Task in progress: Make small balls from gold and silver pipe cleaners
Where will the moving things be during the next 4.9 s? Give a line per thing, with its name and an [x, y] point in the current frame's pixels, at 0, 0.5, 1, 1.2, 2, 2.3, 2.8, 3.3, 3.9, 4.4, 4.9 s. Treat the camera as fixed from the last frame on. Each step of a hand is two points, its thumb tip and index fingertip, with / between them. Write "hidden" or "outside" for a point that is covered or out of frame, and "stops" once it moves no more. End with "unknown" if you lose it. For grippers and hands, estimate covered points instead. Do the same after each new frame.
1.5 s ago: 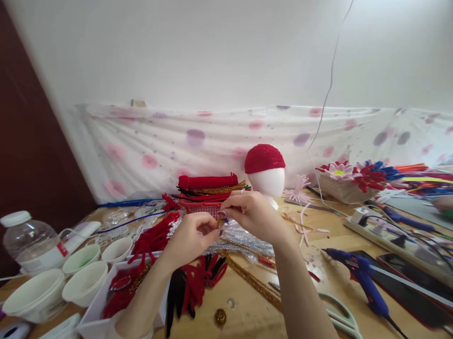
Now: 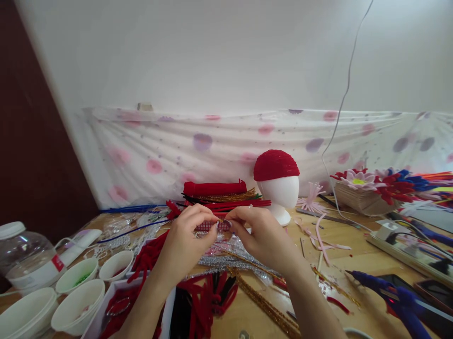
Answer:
gold pipe cleaner: [224, 222] [224, 223] [220, 237] [212, 231] [222, 233] [223, 239] [221, 235] [221, 257] [226, 238] [226, 234] [232, 251]
left hand: [212, 222]/[220, 224] [215, 227]/[221, 225] [208, 239]/[211, 246] [201, 229]/[202, 237] [208, 233]/[212, 240] [213, 242]/[212, 252] [215, 227]/[214, 231] [212, 256]/[218, 264] [217, 227]/[215, 235] [226, 224]/[221, 230] [226, 250]/[228, 256]
right hand: [231, 222]/[224, 231] [230, 221]/[221, 226] [226, 232]/[217, 238] [220, 229]/[212, 235] [231, 235]/[246, 253] [234, 236]/[248, 252] [222, 239]/[235, 256] [228, 256]/[242, 270] [228, 244]/[235, 266] [225, 238]/[223, 244] [241, 249]/[256, 260]

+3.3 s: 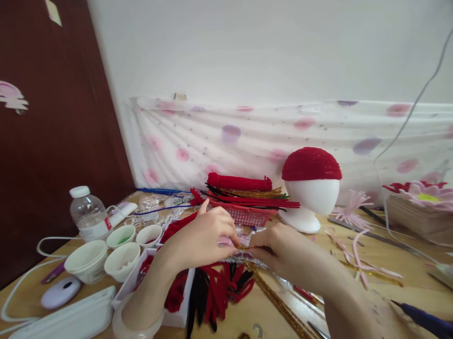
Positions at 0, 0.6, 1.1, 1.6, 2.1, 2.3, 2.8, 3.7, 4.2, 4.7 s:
gold pipe cleaner: [244, 249] [253, 231] [255, 227] [256, 246] [278, 257] [269, 253] [277, 264] [273, 259] [275, 266] [272, 259]
left hand: [234, 246]/[240, 254] [245, 219]/[242, 226] [255, 217]/[249, 222] [249, 243]/[251, 249] [258, 220]/[256, 226] [258, 233]/[258, 238] [255, 247]/[255, 255] [247, 246]/[246, 250] [246, 255]/[249, 257] [243, 238]/[241, 245]
right hand: [251, 249]/[265, 267] [254, 238]/[260, 260] [254, 231]/[249, 237] [266, 246]/[283, 260] [253, 236]/[257, 255] [263, 244]/[280, 262] [271, 251]/[284, 268] [261, 242]/[265, 261] [264, 253]/[267, 271] [264, 242]/[271, 259]

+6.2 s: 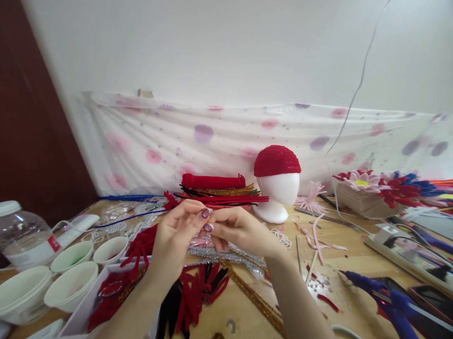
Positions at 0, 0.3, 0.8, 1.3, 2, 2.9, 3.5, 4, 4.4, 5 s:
gold pipe cleaner: [230, 250] [233, 250] [234, 251] [209, 220] [235, 253] [189, 209] [201, 202] [208, 240] [201, 232] [205, 235]
left hand: [208, 210]/[205, 216] [213, 239]/[212, 242] [216, 234]/[209, 242] [206, 208]/[200, 212] [217, 236]/[211, 246] [188, 203]/[183, 208] [193, 208]/[199, 206] [205, 225]/[201, 249] [183, 210]/[187, 232] [192, 211]/[192, 236]
right hand: [202, 228]/[206, 239] [224, 236]/[233, 242] [225, 235]/[226, 245] [210, 222]/[211, 233] [225, 240]/[235, 256] [189, 219]/[179, 219] [201, 210]/[202, 215] [208, 243]/[211, 246] [189, 215]/[191, 220] [199, 220]/[200, 225]

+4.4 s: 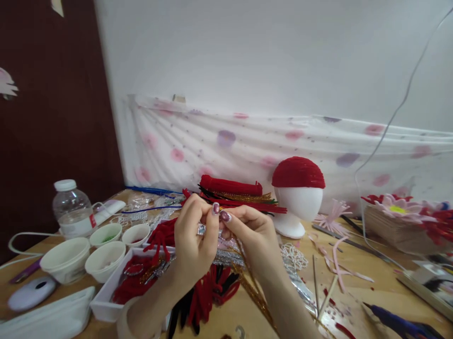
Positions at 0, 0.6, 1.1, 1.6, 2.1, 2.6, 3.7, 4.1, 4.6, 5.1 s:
gold pipe cleaner: [230, 231] [233, 234] [229, 230] [225, 217] [231, 239] [220, 219] [236, 222] [224, 215] [233, 250] [223, 212]
left hand: [214, 208]/[217, 229] [222, 210]/[221, 233] [222, 211]/[217, 232] [220, 207]/[213, 232] [230, 221]/[214, 241] [212, 206]/[212, 230] [227, 213]/[223, 233] [216, 206]/[217, 229] [236, 239]/[218, 252] [219, 204]/[215, 226]
right hand: [220, 213]/[220, 218] [230, 219]/[228, 224] [225, 226]/[230, 225] [225, 222]/[229, 227] [228, 241]/[236, 239] [225, 213]/[225, 226] [240, 210]/[245, 228] [227, 215]/[227, 225] [231, 249]/[239, 246] [224, 212]/[227, 223]

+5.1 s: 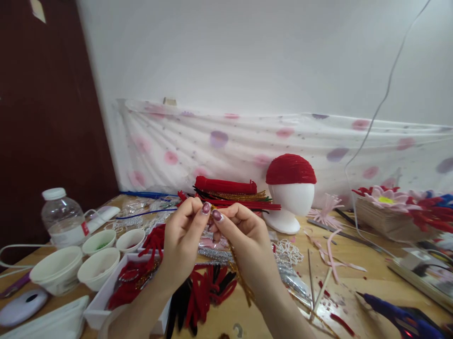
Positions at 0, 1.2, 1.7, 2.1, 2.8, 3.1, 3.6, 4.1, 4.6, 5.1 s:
gold pipe cleaner: [212, 212] [212, 212] [215, 253] [215, 218] [223, 249] [217, 219] [219, 245] [211, 217] [216, 244] [210, 214]
left hand: [208, 204]/[206, 227] [207, 207]/[204, 229] [219, 244]/[199, 257] [213, 207]/[201, 230] [229, 236]/[211, 248] [217, 209]/[206, 232] [224, 229]/[206, 251] [208, 205]/[201, 231] [218, 230]/[200, 250] [200, 206]/[194, 232]
right hand: [213, 212]/[216, 223] [211, 213]/[215, 221] [215, 258]/[223, 251] [217, 218]/[222, 229] [222, 250]/[232, 250] [214, 224]/[221, 231] [214, 241]/[225, 243] [210, 214]/[211, 227] [213, 245]/[225, 245] [205, 219]/[209, 230]

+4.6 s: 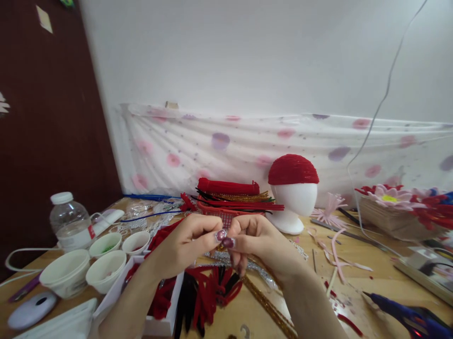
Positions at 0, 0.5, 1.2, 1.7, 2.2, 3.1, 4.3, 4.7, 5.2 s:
gold pipe cleaner: [223, 245] [216, 215] [219, 219] [220, 225] [217, 221] [215, 222] [226, 247] [221, 217] [227, 203]
left hand: [225, 231]/[207, 251] [206, 207]/[201, 233] [210, 209]/[204, 233] [213, 214]/[206, 237] [208, 213]/[207, 237] [209, 209]/[205, 232] [229, 232]/[217, 246] [217, 205]/[211, 221] [215, 195]/[220, 193]
right hand: [221, 246]/[232, 245] [213, 220]/[216, 231] [221, 221]/[228, 228] [219, 229]/[225, 232] [216, 226]/[220, 227] [215, 220]/[215, 227] [226, 247]/[234, 244] [224, 219]/[231, 228] [228, 208]/[233, 211]

